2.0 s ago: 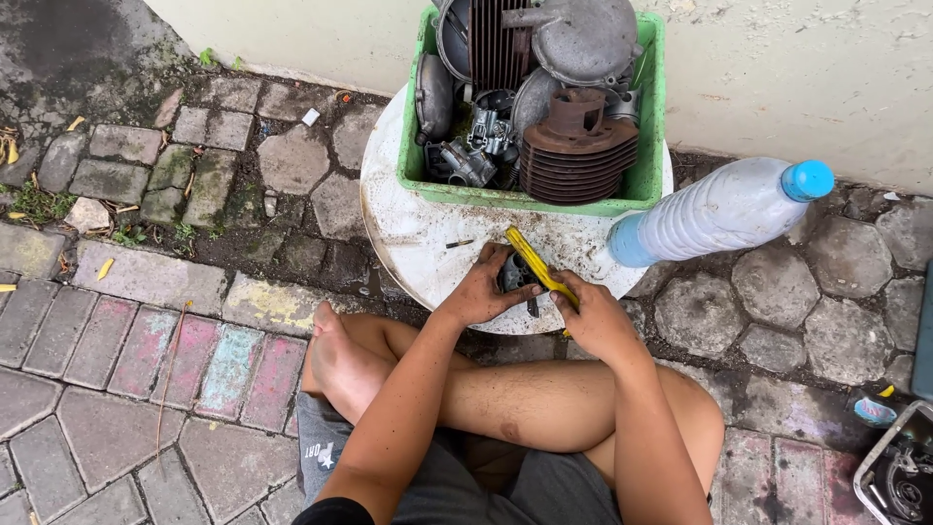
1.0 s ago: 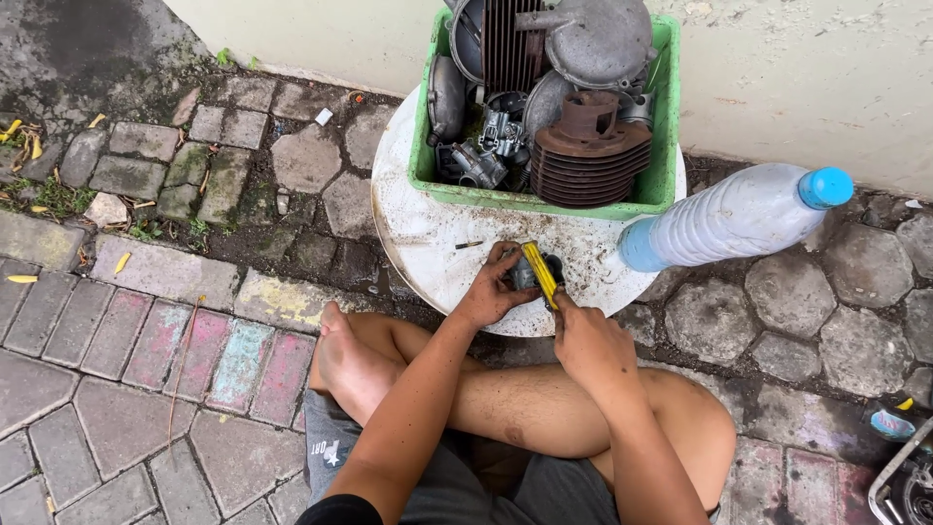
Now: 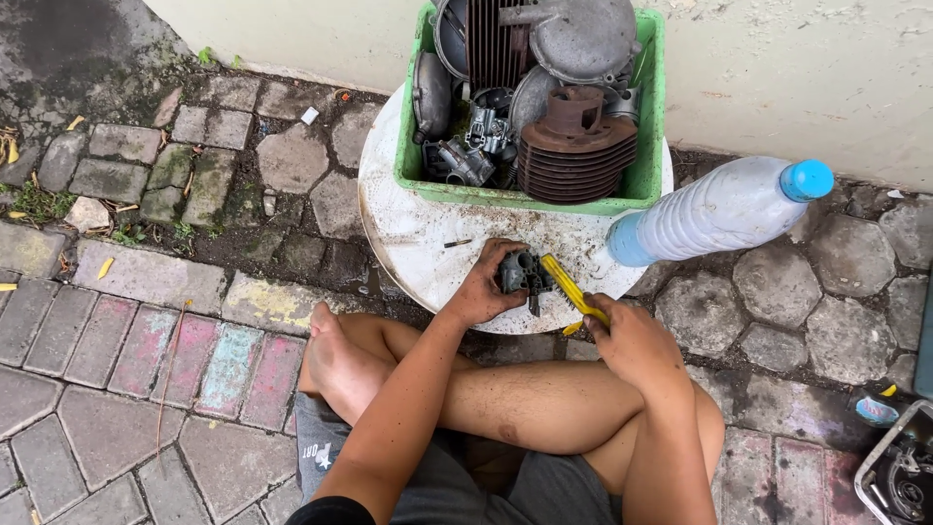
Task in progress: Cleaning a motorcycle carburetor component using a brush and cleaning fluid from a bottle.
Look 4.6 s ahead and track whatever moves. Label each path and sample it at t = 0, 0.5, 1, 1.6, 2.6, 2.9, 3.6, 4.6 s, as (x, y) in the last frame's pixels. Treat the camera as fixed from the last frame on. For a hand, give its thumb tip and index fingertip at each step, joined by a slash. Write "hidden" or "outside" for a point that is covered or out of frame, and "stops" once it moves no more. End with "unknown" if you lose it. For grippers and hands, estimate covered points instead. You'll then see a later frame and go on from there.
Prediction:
yellow-handled brush: (573, 290) (567, 299) (579, 297) (574, 286) (585, 277) (583, 277) (590, 275) (575, 271)
right hand: (593, 320)/(590, 305) (579, 334)/(576, 308) (587, 345)/(569, 298) (565, 287)/(562, 280) (565, 271)/(566, 267) (566, 269)/(564, 267) (576, 267)/(576, 271) (567, 264)/(570, 269)

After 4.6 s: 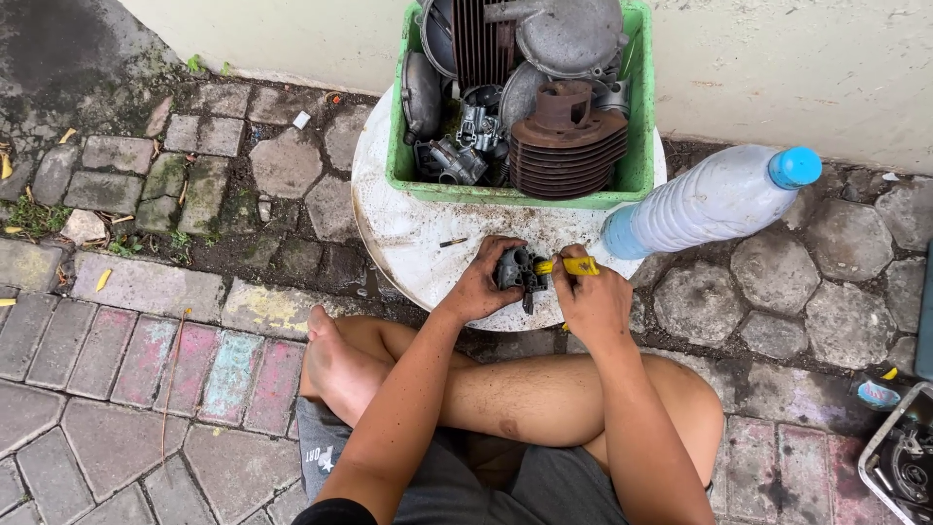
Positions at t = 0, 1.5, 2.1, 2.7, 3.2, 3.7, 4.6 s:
yellow-handled brush: (567, 267) (562, 275) (563, 272) (561, 277) (561, 277) (566, 274) (599, 255)
right hand: (559, 260)/(562, 265) (552, 275)/(553, 276) (554, 271)/(555, 273) (553, 275)/(552, 274) (553, 276)/(552, 272) (555, 277)/(554, 271) (583, 250)/(580, 270)

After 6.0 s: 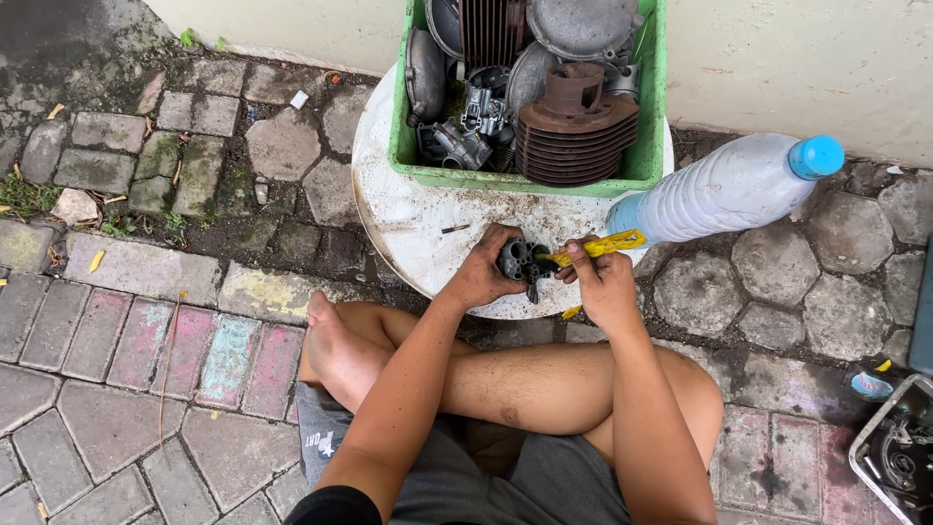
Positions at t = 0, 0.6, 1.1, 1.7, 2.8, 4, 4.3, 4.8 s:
right hand: (574, 246)/(564, 258) (581, 244)/(568, 260) (574, 237)/(560, 259) (578, 239)/(565, 257) (567, 247)/(563, 280) (570, 233)/(557, 271) (570, 236)/(561, 265) (573, 243)/(567, 278)

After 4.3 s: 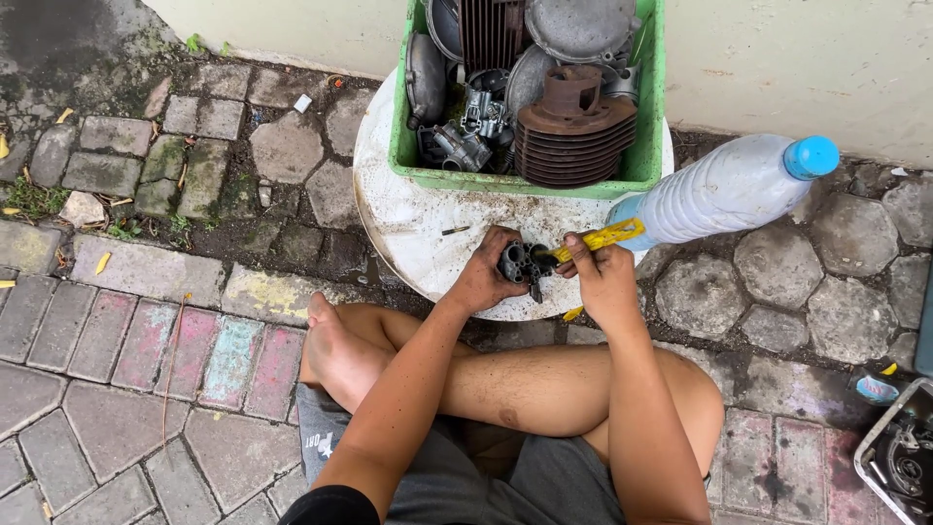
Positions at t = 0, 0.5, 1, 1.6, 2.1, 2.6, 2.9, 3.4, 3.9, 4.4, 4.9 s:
yellow-handled brush: (593, 241) (597, 247) (594, 265) (572, 259) (579, 250) (581, 246) (586, 246) (595, 245) (581, 250) (573, 246) (567, 245)
right hand: (569, 237)/(559, 266) (571, 243)/(566, 279) (579, 260)/(583, 269) (566, 262)/(560, 252) (572, 249)/(569, 243) (574, 254)/(576, 245) (578, 248)/(579, 241) (591, 239)/(587, 241) (568, 248)/(571, 252) (558, 241)/(560, 232) (554, 246)/(553, 237)

